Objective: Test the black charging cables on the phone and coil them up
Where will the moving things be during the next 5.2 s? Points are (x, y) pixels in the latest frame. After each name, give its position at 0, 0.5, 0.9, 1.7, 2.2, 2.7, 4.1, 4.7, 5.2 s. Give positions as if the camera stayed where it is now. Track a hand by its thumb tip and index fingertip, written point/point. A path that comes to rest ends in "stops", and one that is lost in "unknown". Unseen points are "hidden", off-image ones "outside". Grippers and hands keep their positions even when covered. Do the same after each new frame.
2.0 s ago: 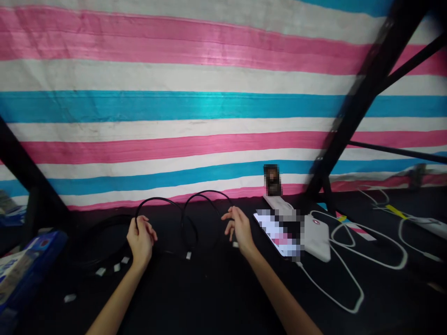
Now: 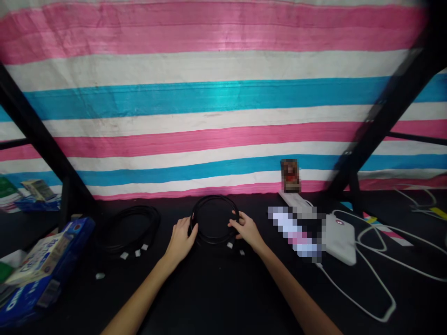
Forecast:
black charging cable: (214, 221) (208, 228) (215, 244) (221, 209) (212, 240) (212, 230) (202, 231) (207, 225) (204, 222)
left hand: (197, 225)/(196, 216) (188, 214)/(193, 211) (193, 218)/(194, 213) (106, 207)/(113, 228) (192, 215)/(195, 221) (194, 217)/(194, 210) (185, 218)/(180, 234) (195, 221)/(197, 227) (192, 225)/(189, 222)
right hand: (230, 218)/(232, 212) (226, 217)/(226, 215) (236, 209)/(230, 212) (328, 194)/(330, 194) (236, 206)/(226, 206) (234, 211)/(228, 219) (221, 230)/(217, 227) (225, 227)/(223, 223) (220, 229)/(220, 229)

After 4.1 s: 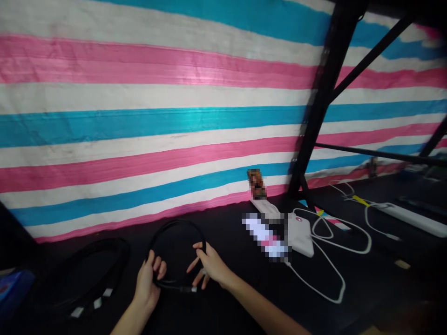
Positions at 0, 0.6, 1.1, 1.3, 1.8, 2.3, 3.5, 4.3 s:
black charging cable: (177, 255) (182, 248) (179, 244) (179, 246) (181, 243) (186, 244) (177, 248) (184, 259)
left hand: (156, 244)/(152, 264) (167, 245)/(172, 252) (165, 251)/(163, 248) (165, 253)/(164, 248) (169, 251)/(165, 245) (172, 255)/(172, 242) (156, 239)/(160, 236) (167, 250)/(165, 247)
right hand: (197, 249)/(194, 248) (201, 245)/(199, 242) (196, 248)/(196, 249) (195, 248)/(196, 247) (199, 243)/(198, 243) (208, 232)/(207, 226) (198, 256)/(195, 233) (202, 241)/(210, 222)

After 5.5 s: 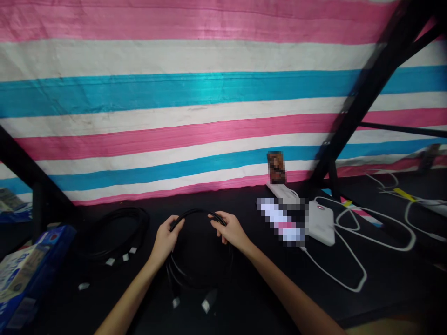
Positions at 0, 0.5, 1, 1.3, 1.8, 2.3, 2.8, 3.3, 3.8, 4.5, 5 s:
black charging cable: (199, 249) (193, 230) (202, 218) (202, 217) (206, 210) stops
black charging cable: (112, 235) (112, 235) (112, 235) (112, 235) (112, 235) (112, 235) (112, 235) (113, 235) (89, 227) (117, 241) (194, 235)
left hand: (186, 220)/(184, 223) (174, 216)/(170, 228) (187, 223)/(175, 212) (181, 221)/(181, 217) (197, 235)/(198, 235) (156, 222)/(142, 214) (144, 218)/(138, 216) (144, 218)/(136, 224) (116, 209)/(96, 211) (179, 228)/(180, 222) (207, 251)/(211, 240)
right hand: (212, 222)/(209, 218) (210, 225)/(207, 220) (217, 216)/(218, 212) (218, 218)/(223, 203) (217, 221)/(217, 208) (214, 229)/(216, 222) (216, 227)/(215, 223) (218, 224)/(215, 222) (218, 224)/(215, 223) (210, 219)/(203, 218) (206, 225)/(203, 211)

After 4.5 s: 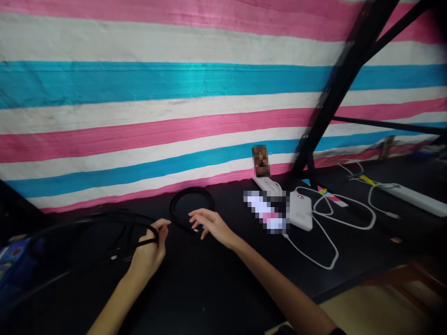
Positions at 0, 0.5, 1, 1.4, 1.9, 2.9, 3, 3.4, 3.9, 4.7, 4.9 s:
black charging cable: (91, 249) (179, 234) (179, 235) (188, 244) (186, 238) (186, 252) (186, 252) (186, 241) (191, 241) (196, 247) (196, 247)
left hand: (165, 228)/(166, 222) (194, 249)/(199, 237) (166, 228)/(164, 219) (169, 223)/(168, 217) (153, 214)/(158, 214) (165, 220)/(166, 216) (161, 219)/(162, 216) (152, 217)/(154, 213) (157, 219)/(157, 213) (176, 226)/(178, 231) (176, 224)/(175, 237)
right hand: (196, 216)/(189, 216) (192, 223)/(189, 209) (199, 216)/(185, 216) (208, 201)/(192, 221) (208, 203)/(198, 208) (198, 214)/(201, 227) (199, 213)/(195, 220) (210, 205)/(201, 205) (220, 201)/(211, 195) (220, 201)/(204, 191) (221, 200)/(203, 194)

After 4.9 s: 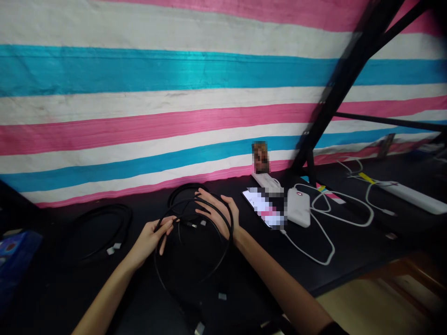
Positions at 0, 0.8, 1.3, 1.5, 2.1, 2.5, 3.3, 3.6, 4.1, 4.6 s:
black charging cable: (194, 243) (196, 235) (197, 234) (196, 233) (193, 225) (195, 239) (204, 250) (203, 251) (199, 258) (186, 267)
left hand: (174, 220)/(173, 233) (167, 216)/(170, 213) (168, 216)/(171, 215) (159, 211)/(165, 207) (127, 210)/(139, 211) (147, 210)/(156, 214) (175, 219)/(178, 231) (174, 219)/(177, 231) (171, 218)/(170, 233) (167, 220)/(166, 237)
right hand: (220, 196)/(202, 190) (225, 194)/(207, 188) (224, 193)/(208, 194) (229, 190)/(212, 191) (217, 193)/(208, 195) (212, 198)/(210, 199) (199, 205)/(191, 206) (195, 214)/(183, 214) (190, 228)/(181, 216) (190, 227)/(185, 225)

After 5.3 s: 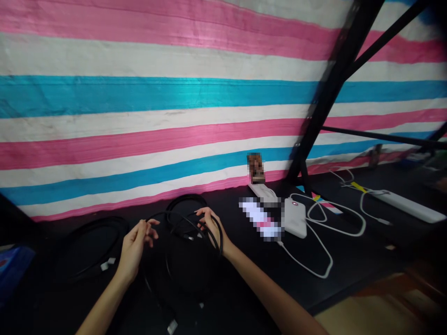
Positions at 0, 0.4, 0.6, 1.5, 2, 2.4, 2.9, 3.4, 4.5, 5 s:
black charging cable: (187, 253) (188, 267) (188, 267) (197, 263) (194, 259) (190, 257) (190, 258) (180, 248) (170, 233) (174, 237)
left hand: (146, 220)/(156, 226) (173, 233)/(172, 230) (177, 239)/(165, 241) (151, 225)/(154, 221) (92, 218)/(110, 234) (139, 217)/(144, 233) (169, 231)/(175, 237) (165, 228)/(157, 231) (1, 245)/(44, 254) (84, 220)/(99, 241)
right hand: (206, 208)/(197, 217) (199, 216)/(189, 224) (199, 217)/(189, 224) (216, 204)/(205, 212) (225, 198)/(217, 211) (203, 209)/(203, 211) (193, 225)/(187, 217) (197, 214)/(193, 216) (251, 186)/(247, 191) (237, 189)/(234, 193)

